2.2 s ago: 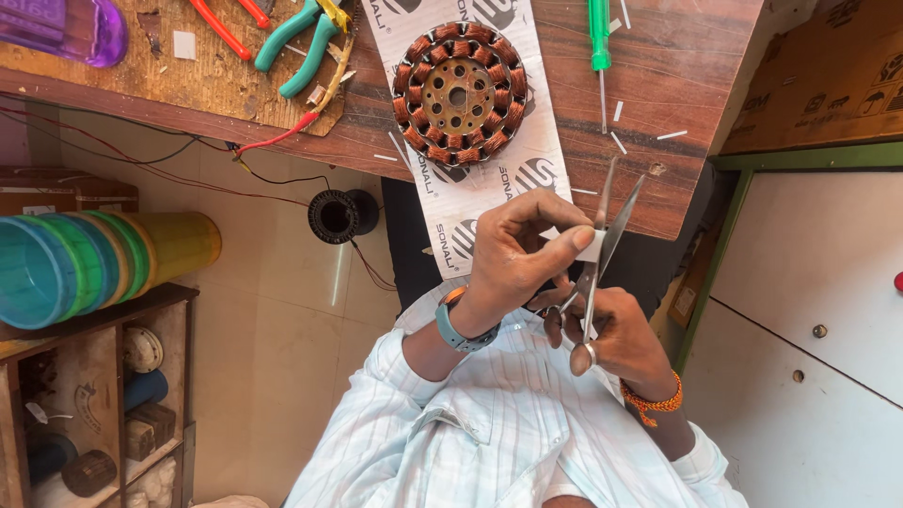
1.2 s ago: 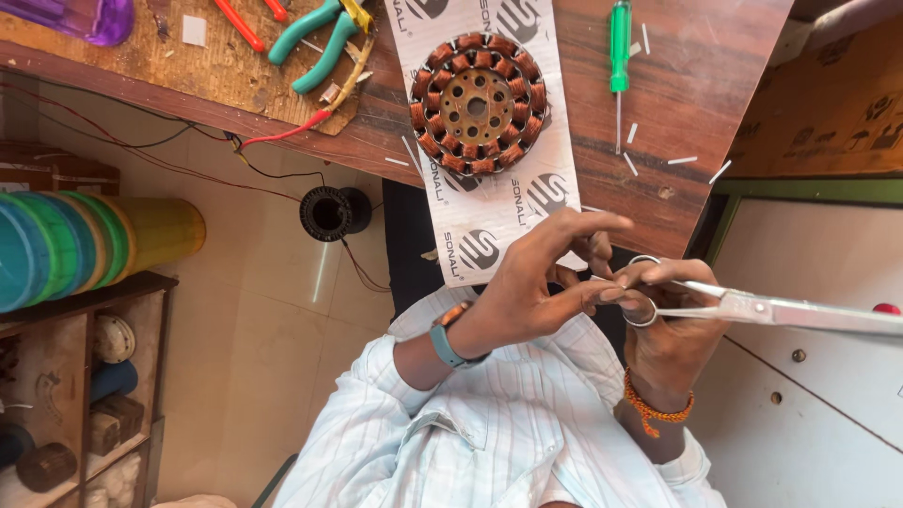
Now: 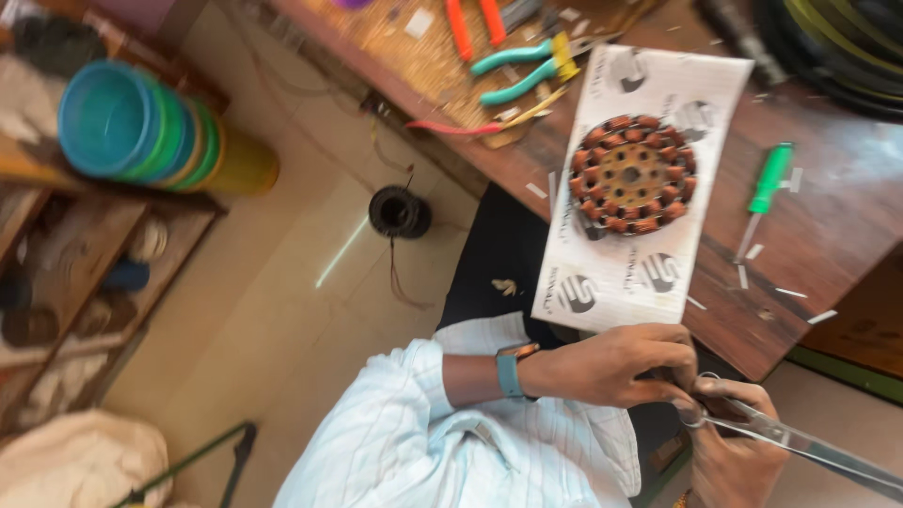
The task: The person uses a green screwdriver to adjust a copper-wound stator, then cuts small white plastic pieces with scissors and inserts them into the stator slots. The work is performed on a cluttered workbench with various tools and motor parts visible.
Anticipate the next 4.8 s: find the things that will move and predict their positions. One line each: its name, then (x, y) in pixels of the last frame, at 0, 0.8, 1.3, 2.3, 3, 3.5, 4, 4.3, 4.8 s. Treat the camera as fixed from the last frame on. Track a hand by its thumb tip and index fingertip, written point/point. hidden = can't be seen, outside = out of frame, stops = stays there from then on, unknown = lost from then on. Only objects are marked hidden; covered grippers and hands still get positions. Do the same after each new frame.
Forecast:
steel scissors: (783, 435) (801, 433) (770, 404) (717, 376) (750, 385) (802, 405) outside (874, 408) (698, 360)
small white plastic sheet piece: hidden hidden hidden (706, 342) (690, 349) (776, 358) (877, 449) (822, 384) (745, 348)
left hand: (680, 407)/(685, 388) (714, 379)/(733, 356) (686, 306)/(693, 303) (697, 341)/(702, 328) (696, 339)/(697, 330) (774, 360)/(780, 350) (866, 443)/(887, 429) (814, 378)/(848, 370) (677, 294)/(679, 289)
right hand: (684, 401)/(710, 396) (710, 367)/(738, 369) (678, 391)/(689, 363) (656, 422)/(661, 372) (683, 425)/(684, 372) (737, 450)/(725, 383) (873, 456)/(857, 395) (791, 428)/(799, 391) (628, 435)/(632, 379)

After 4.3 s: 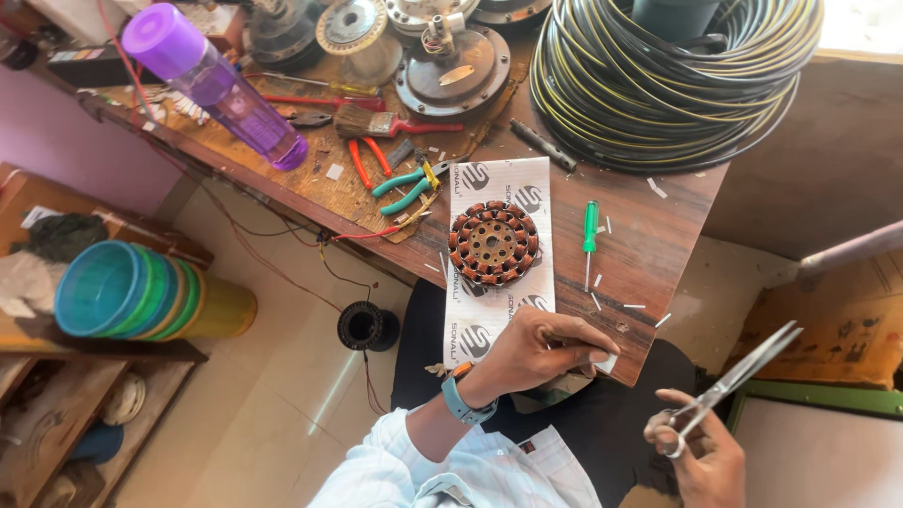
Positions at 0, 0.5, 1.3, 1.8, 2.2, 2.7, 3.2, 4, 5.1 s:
steel scissors: (713, 397) (556, 377) (516, 380) (515, 385) (599, 409) (659, 320) (652, 322) (520, 393) (528, 396)
small white plastic sheet piece: (605, 361) (564, 353) (511, 341) (503, 344) (498, 325) (484, 344) (475, 339) (505, 348) hidden
left hand: (600, 358)/(615, 347) (518, 326)/(522, 324) (507, 332)/(512, 331) (500, 335)/(505, 338) (490, 321)/(500, 320) (478, 345)/(488, 333) (474, 335)/(479, 330) (496, 342)/(503, 335) (500, 332)/(508, 332)
right hand: (660, 429)/(668, 400) (525, 461)/(532, 418) (499, 469)/(504, 421) (505, 473)/(511, 436) (560, 455)/(570, 445) (640, 365)/(670, 349) (617, 351)/(652, 329) (499, 445)/(518, 385) (516, 434)/(523, 404)

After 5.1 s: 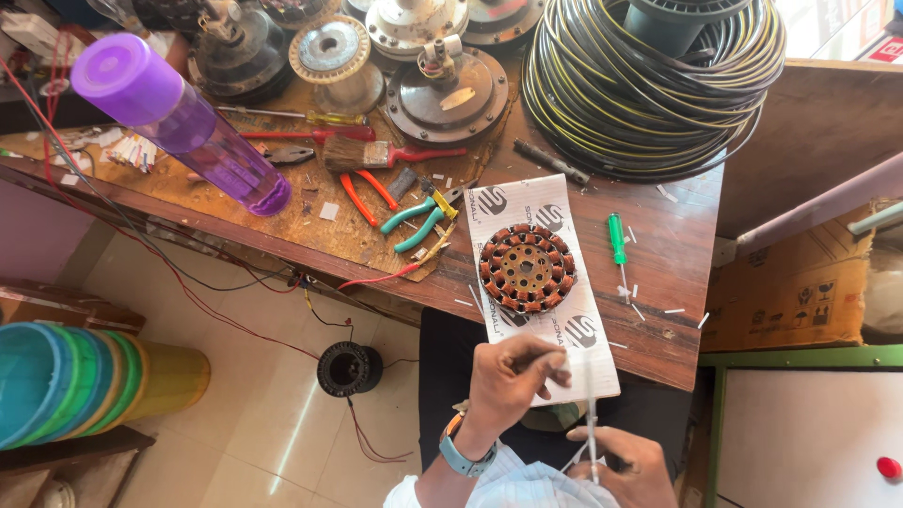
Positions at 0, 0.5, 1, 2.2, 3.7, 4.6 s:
steel scissors: (591, 419) (704, 320) (648, 274) (638, 256) stops
narrow white plastic strip: hidden (539, 382) (532, 369) (567, 391) (579, 394) (582, 418)
left hand: (559, 356)/(565, 354) (533, 388)/(536, 382) (531, 377)/(534, 367) (562, 394)/(561, 378) (571, 402)/(560, 396) (574, 419)/(571, 403)
right hand: (575, 462)/(574, 427) (710, 387)/(692, 376) (655, 325)/(680, 316) (575, 392)/(577, 388) (583, 393)/(580, 390) (577, 423)/(592, 411)

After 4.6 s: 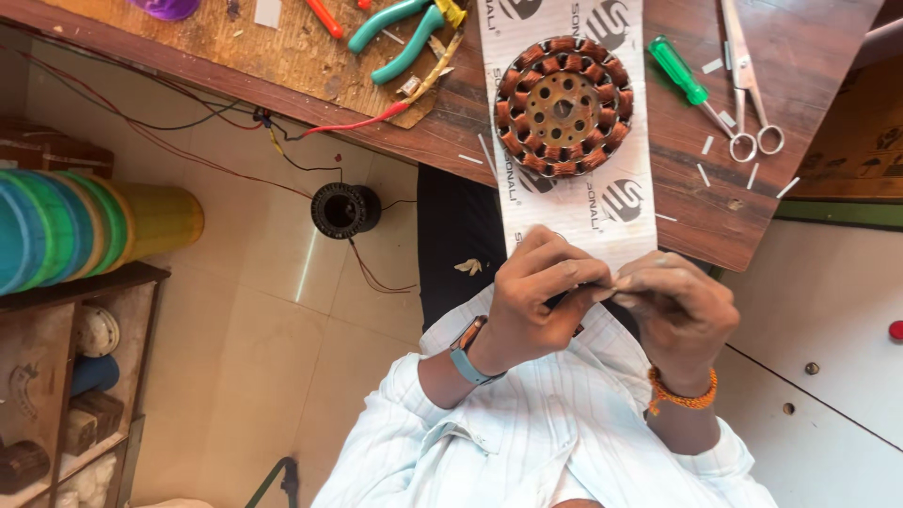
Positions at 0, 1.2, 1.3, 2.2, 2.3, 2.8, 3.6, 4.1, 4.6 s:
narrow white plastic strip: (615, 288) (684, 123) (687, 127) (630, 103) (625, 106) hidden hidden hidden hidden
copper-wound stator: (563, 107) (563, 107) (563, 107) (563, 107) (563, 107) (548, 103) (558, 115) (565, 102) (581, 115)
green screwdriver: (696, 93) (696, 93) (696, 93) (696, 93) (696, 93) (696, 93) (696, 93) (643, 45) (663, 89)
left hand: (605, 289)/(608, 273) (543, 85)/(535, 51) (559, 110)/(539, 61) (534, 157)/(522, 154) (537, 170)/(526, 164) (543, 179)/(530, 169) (508, 159)/(496, 122) (519, 149)/(490, 88) (516, 125)/(490, 50)
right hand: (606, 291)/(628, 277) (691, 124)/(701, 116) (694, 124)/(703, 117) (641, 109)/(648, 93) (635, 111)/(643, 93) (624, 119)/(633, 105) (622, 75)/(633, 48) (661, 75)/(659, 9) (675, 108)/(673, 41)

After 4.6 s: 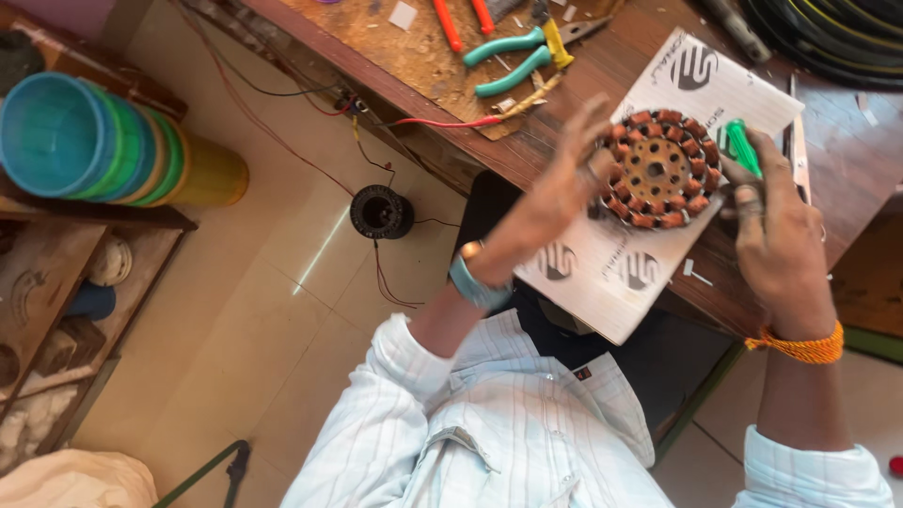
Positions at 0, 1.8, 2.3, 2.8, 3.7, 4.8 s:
steel scissors: (800, 162) (800, 162) (800, 162) (800, 162) hidden (782, 88)
copper-wound stator: (656, 169) (629, 113) stops
white printed cardboard sheet: (656, 188) (636, 131) stops
green screwdriver: (748, 158) hidden hidden (731, 107) stops

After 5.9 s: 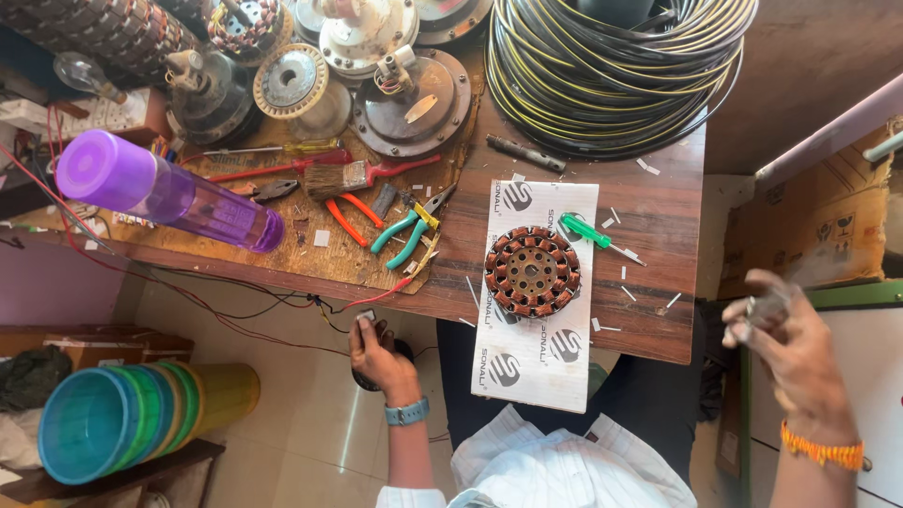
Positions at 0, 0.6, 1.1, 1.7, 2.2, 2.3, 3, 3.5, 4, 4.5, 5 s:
steel scissors: (783, 294) (620, 340) (582, 387) (585, 374) (604, 376) (641, 358) (637, 344) (644, 351) (658, 344) (616, 354) (596, 378)
small white plastic sheet piece: (365, 317) (549, 314) (559, 331) (562, 329) (544, 309) (531, 311) (567, 376) (592, 367) (581, 355) (594, 339) (583, 333)
left hand: (363, 320)/(362, 314) (539, 310)/(539, 301) (552, 324)/(553, 321) (555, 321)/(557, 321) (534, 303)/(538, 305) (528, 304)/(536, 302) (569, 375)/(575, 364) (581, 369)/(586, 361) (580, 364)/(591, 347) (582, 340)/(586, 330) (577, 324)/(579, 320)
right hand: (735, 324)/(743, 280) (612, 427)/(582, 374) (589, 463)/(565, 417) (595, 451)/(571, 417) (609, 434)/(593, 416) (612, 419)/(598, 388) (580, 380)/(582, 353) (582, 376)/(602, 340) (592, 365)/(602, 348) (601, 425)/(586, 376) (602, 468)/(578, 421)

